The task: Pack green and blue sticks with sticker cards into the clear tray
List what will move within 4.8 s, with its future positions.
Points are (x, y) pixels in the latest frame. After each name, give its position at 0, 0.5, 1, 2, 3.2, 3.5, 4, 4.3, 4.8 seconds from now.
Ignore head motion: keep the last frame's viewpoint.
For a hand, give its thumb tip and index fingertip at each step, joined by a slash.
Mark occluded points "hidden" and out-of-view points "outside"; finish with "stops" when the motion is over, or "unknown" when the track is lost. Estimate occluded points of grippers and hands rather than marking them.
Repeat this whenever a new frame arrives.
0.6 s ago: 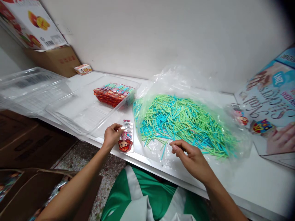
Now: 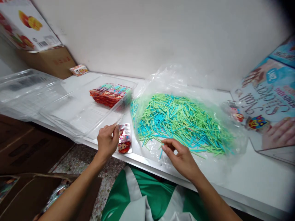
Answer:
clear sticker card packet with red-haired girl: (124, 139) (152, 159) (154, 158) (152, 154) (162, 134) (161, 141) (162, 147) (166, 142) (164, 140)
small bunch of mostly green sticks: hidden hidden hidden (190, 134) (177, 144) (175, 145) (184, 138) (179, 139) (176, 141)
left hand: (120, 128)/(122, 123) (155, 141)/(158, 143) (159, 140)/(160, 142) (157, 137)/(158, 140) (167, 126)/(169, 127) (167, 131)/(169, 132) (174, 141)/(170, 141) (172, 143)/(169, 143) (168, 139)/(165, 139)
right hand: (163, 147)/(160, 143) (160, 157)/(160, 164) (197, 151)/(195, 153) (188, 133)/(187, 136) (174, 145)/(172, 147) (174, 146)/(171, 148) (182, 142)/(182, 144) (180, 146)/(174, 134) (190, 150)/(183, 150)

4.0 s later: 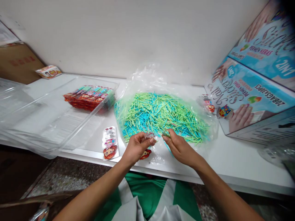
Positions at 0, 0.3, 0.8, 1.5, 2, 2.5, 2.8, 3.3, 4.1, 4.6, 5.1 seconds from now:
clear sticker card packet with red-haired girl: (147, 146) (150, 141) (148, 139) (150, 141) (156, 142) (155, 148) (149, 164) (151, 161) stops
small bunch of mostly green sticks: (166, 134) (161, 136) (159, 139) (160, 137) (159, 140) (160, 142) (156, 143) (156, 136) stops
left hand: (156, 139)/(153, 139) (155, 141)/(152, 141) (151, 138)/(149, 138) (156, 142)/(154, 140) (156, 144)/(158, 141) (161, 145)/(160, 151) (164, 144)/(161, 150) (159, 140)/(159, 146) (160, 140)/(159, 146) (158, 139)/(158, 145) (157, 139)/(156, 145)
right hand: (164, 138)/(164, 140) (162, 142)/(156, 132) (172, 144)/(166, 146) (164, 144)/(159, 136) (167, 147)/(154, 131) (157, 135)/(151, 129) (151, 130)/(147, 131) (160, 135)/(160, 139) (160, 136)/(160, 137) (160, 135)/(159, 131) (161, 138)/(161, 138)

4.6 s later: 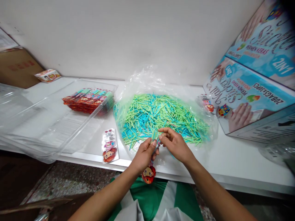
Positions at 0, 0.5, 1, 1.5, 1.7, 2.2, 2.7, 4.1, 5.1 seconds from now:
clear sticker card packet with red-haired girl: (150, 163) (150, 161) (151, 164) (151, 164) (151, 163) (150, 164) (150, 165) (144, 146) (97, 104)
small bunch of mostly green sticks: (156, 138) (154, 137) (156, 138) (156, 138) (156, 138) (156, 139) (156, 139) (147, 141) (100, 96)
left hand: (157, 141)/(157, 147) (156, 141)/(156, 147) (158, 142)/(158, 147) (159, 143)/(160, 147) (159, 142)/(160, 146) (159, 143)/(160, 147) (159, 143)/(161, 148) (144, 140)/(150, 133) (99, 104)/(98, 101)
right hand: (159, 137)/(158, 132) (161, 139)/(160, 139) (161, 139)/(159, 135) (158, 138)/(157, 138) (160, 139)/(158, 138) (158, 138)/(157, 139) (157, 139)/(156, 138) (155, 136)/(153, 140) (156, 116)/(155, 119)

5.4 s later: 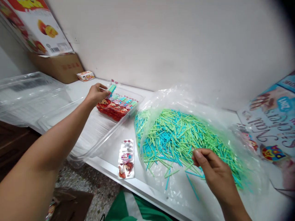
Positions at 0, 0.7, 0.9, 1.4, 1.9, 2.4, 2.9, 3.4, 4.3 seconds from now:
clear sticker card packet with red-haired girl: (126, 159) (126, 159) (126, 159) (121, 155) (121, 161) (140, 164) (178, 145) (186, 148) (172, 165)
small bunch of blue and green sticks: hidden hidden hidden hidden hidden (186, 157) (191, 160) (192, 162) (191, 175)
left hand: (111, 93)/(108, 89) (119, 90)/(117, 87) (138, 140)/(136, 142) (125, 145)/(120, 142) (127, 151)/(121, 146) (148, 154)/(139, 149) (184, 138)/(178, 134) (195, 141)/(190, 134) (179, 156)/(178, 153)
right hand: (195, 154)/(193, 156) (190, 155)/(190, 152) (185, 159)/(184, 158) (197, 176)/(193, 175) (172, 159)/(175, 155) (186, 161)/(188, 161) (190, 164)/(189, 166) (188, 165)/(185, 167) (188, 175)/(183, 176)

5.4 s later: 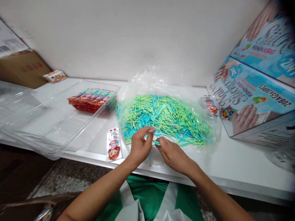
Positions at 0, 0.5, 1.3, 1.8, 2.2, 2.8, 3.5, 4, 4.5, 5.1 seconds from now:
clear sticker card packet with red-haired girl: (149, 136) (147, 144) (146, 147) (148, 142) (148, 142) (154, 142) (150, 162) (148, 160) stops
small bunch of blue and green sticks: (157, 142) (162, 135) (160, 136) (157, 140) (157, 141) (157, 140) (156, 143) (154, 138) (156, 139) (155, 141)
left hand: (155, 131)/(157, 131) (155, 136)/(155, 137) (157, 142)/(156, 144) (154, 142)/(153, 144) (155, 143)/(153, 146) (153, 145)/(158, 143) (162, 141)/(161, 148) (158, 138)/(159, 146) (159, 138)/(160, 145) (159, 141)/(161, 148)
right hand: (158, 147)/(157, 148) (161, 139)/(164, 143) (162, 140)/(163, 143) (162, 146)/(165, 148) (162, 147)/(166, 148) (165, 146)/(156, 138) (151, 125)/(149, 125) (161, 135)/(162, 139) (160, 135)/(160, 138) (158, 136)/(157, 138)

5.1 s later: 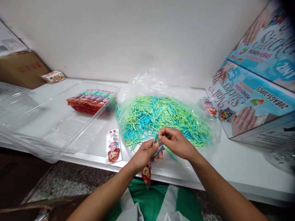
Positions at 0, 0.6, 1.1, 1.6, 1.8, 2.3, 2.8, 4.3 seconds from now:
clear sticker card packet with red-haired girl: (149, 165) (149, 165) (149, 165) (149, 156) (149, 154) (148, 157) (145, 154) (150, 160)
small bunch of blue and green sticks: (157, 142) (157, 143) (157, 144) (153, 135) (151, 135) (150, 140) (149, 135) (153, 139)
left hand: (160, 142)/(162, 150) (160, 143)/(162, 150) (161, 145)/(163, 152) (154, 137)/(157, 145) (152, 137)/(155, 143) (155, 141)/(158, 148) (151, 136)/(152, 142) (155, 139)/(159, 144)
right hand: (159, 137)/(158, 140) (158, 137)/(157, 140) (159, 139)/(155, 135) (158, 138)/(159, 138) (158, 139)/(157, 144) (149, 132)/(145, 134) (157, 130)/(154, 130) (157, 138)/(155, 139)

